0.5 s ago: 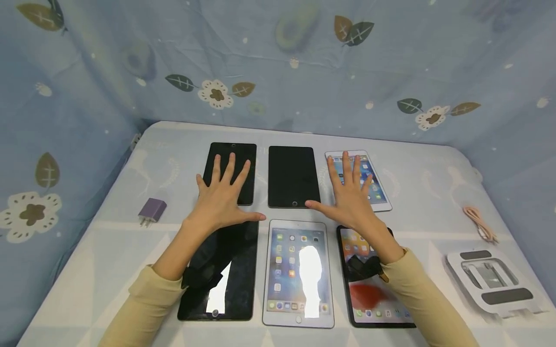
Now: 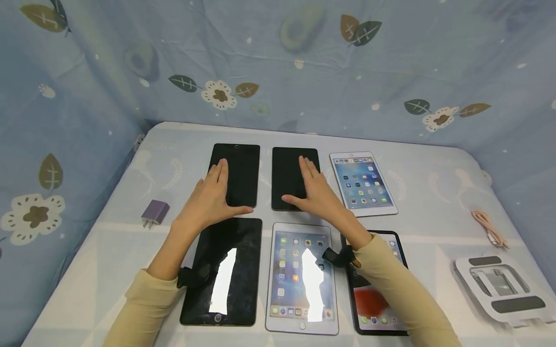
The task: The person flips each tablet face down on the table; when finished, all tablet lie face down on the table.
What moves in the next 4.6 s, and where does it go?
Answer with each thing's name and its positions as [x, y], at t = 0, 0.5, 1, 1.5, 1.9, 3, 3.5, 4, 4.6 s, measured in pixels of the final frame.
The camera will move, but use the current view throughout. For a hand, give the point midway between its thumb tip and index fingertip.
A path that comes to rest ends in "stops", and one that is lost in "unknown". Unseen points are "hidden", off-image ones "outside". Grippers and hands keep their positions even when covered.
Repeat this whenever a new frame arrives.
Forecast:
black tablet with gray back: [233, 175] [233, 175] [233, 174] [239, 169] [260, 165] [243, 163] [233, 167] [240, 171] [240, 174]
left hand: [233, 185] [213, 187] [217, 193] [231, 193] [252, 194] [231, 173] [215, 179] [218, 192] [216, 202]
right hand: [289, 177] [251, 183] [247, 185] [254, 171] [268, 165] [243, 177] [237, 187] [245, 192] [243, 195]

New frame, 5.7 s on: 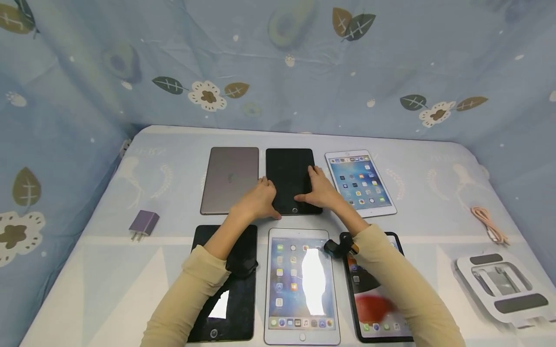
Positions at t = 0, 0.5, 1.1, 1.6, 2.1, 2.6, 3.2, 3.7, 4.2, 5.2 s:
black tablet with gray back: [293, 180] [293, 179] [308, 172] [318, 170] [308, 167] [296, 169] [286, 174] [295, 177] [296, 182] [297, 181]
left hand: [274, 199] [275, 201] [295, 206] [308, 205] [311, 184] [297, 176] [275, 187] [275, 196] [274, 206] [311, 208]
right hand: [299, 181] [309, 176] [325, 163] [332, 159] [314, 160] [299, 172] [289, 189] [300, 198] [304, 202] [333, 181]

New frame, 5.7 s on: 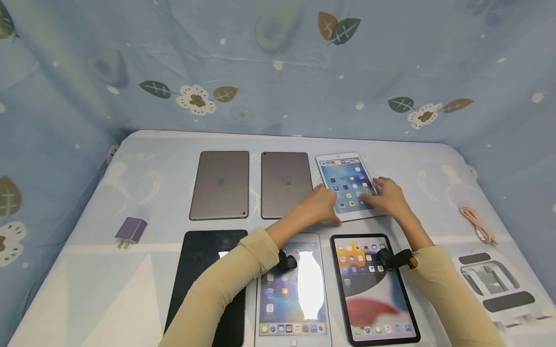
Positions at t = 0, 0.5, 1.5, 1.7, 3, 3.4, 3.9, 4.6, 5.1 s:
white tablet with gold back: [349, 185] [349, 186] [372, 178] [371, 177] [343, 175] [332, 176] [346, 181] [355, 187] [356, 187]
left hand: [334, 218] [334, 219] [354, 214] [358, 212] [346, 193] [330, 196] [332, 208] [337, 215] [339, 213]
right hand: [367, 187] [371, 190] [395, 174] [392, 173] [345, 194] [339, 201] [350, 205] [358, 208] [358, 208]

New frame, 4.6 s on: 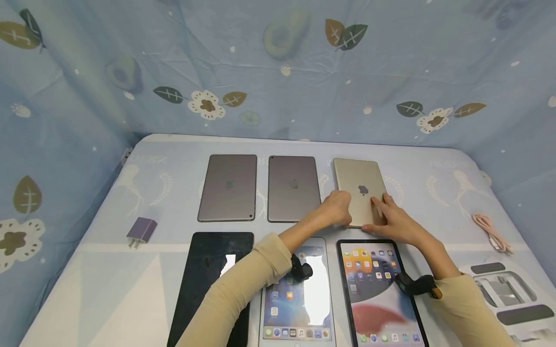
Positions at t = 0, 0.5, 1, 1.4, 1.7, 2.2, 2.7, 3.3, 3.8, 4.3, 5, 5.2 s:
left hand: [344, 219] [346, 217] [331, 222] [272, 219] [218, 229] [193, 265] [197, 274] [197, 275] [195, 275] [196, 277] [203, 265] [213, 259]
right hand: [366, 212] [366, 212] [348, 207] [302, 213] [259, 229] [240, 242] [243, 249] [244, 251] [243, 249] [243, 248] [238, 232] [241, 228]

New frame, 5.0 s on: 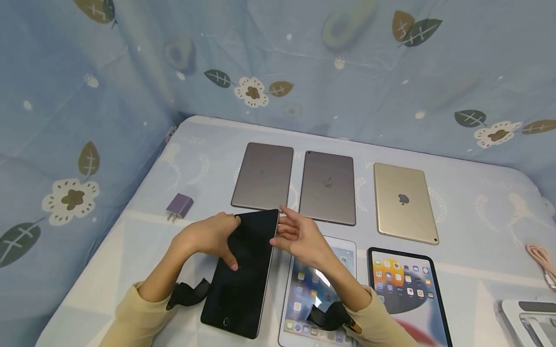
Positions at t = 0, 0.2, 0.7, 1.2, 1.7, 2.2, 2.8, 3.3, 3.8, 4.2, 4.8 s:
black tablet with gray back: [242, 272] [250, 272] [263, 276] [264, 272] [243, 267] [230, 269] [237, 271] [242, 271] [242, 271] [242, 271] [247, 270]
left hand: [236, 251] [245, 246] [262, 255] [268, 238] [246, 229] [220, 231] [214, 241] [220, 244] [222, 247] [244, 240] [297, 250]
right hand: [274, 223] [278, 220] [284, 219] [275, 216] [259, 230] [256, 239] [263, 254] [270, 257] [271, 254] [274, 251] [339, 248]

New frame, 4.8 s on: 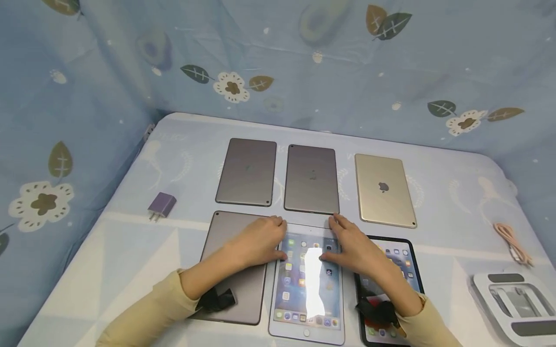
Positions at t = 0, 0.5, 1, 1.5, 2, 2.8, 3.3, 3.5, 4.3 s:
white tablet with gold back: [308, 281] [308, 281] [308, 281] [315, 279] [332, 278] [319, 272] [306, 271] [300, 272] [309, 278]
left hand: [283, 243] [283, 248] [285, 252] [307, 256] [326, 254] [321, 242] [305, 241] [293, 243] [277, 257]
right hand: [323, 238] [334, 245] [332, 238] [337, 227] [349, 223] [322, 237] [309, 252] [306, 257] [320, 268]

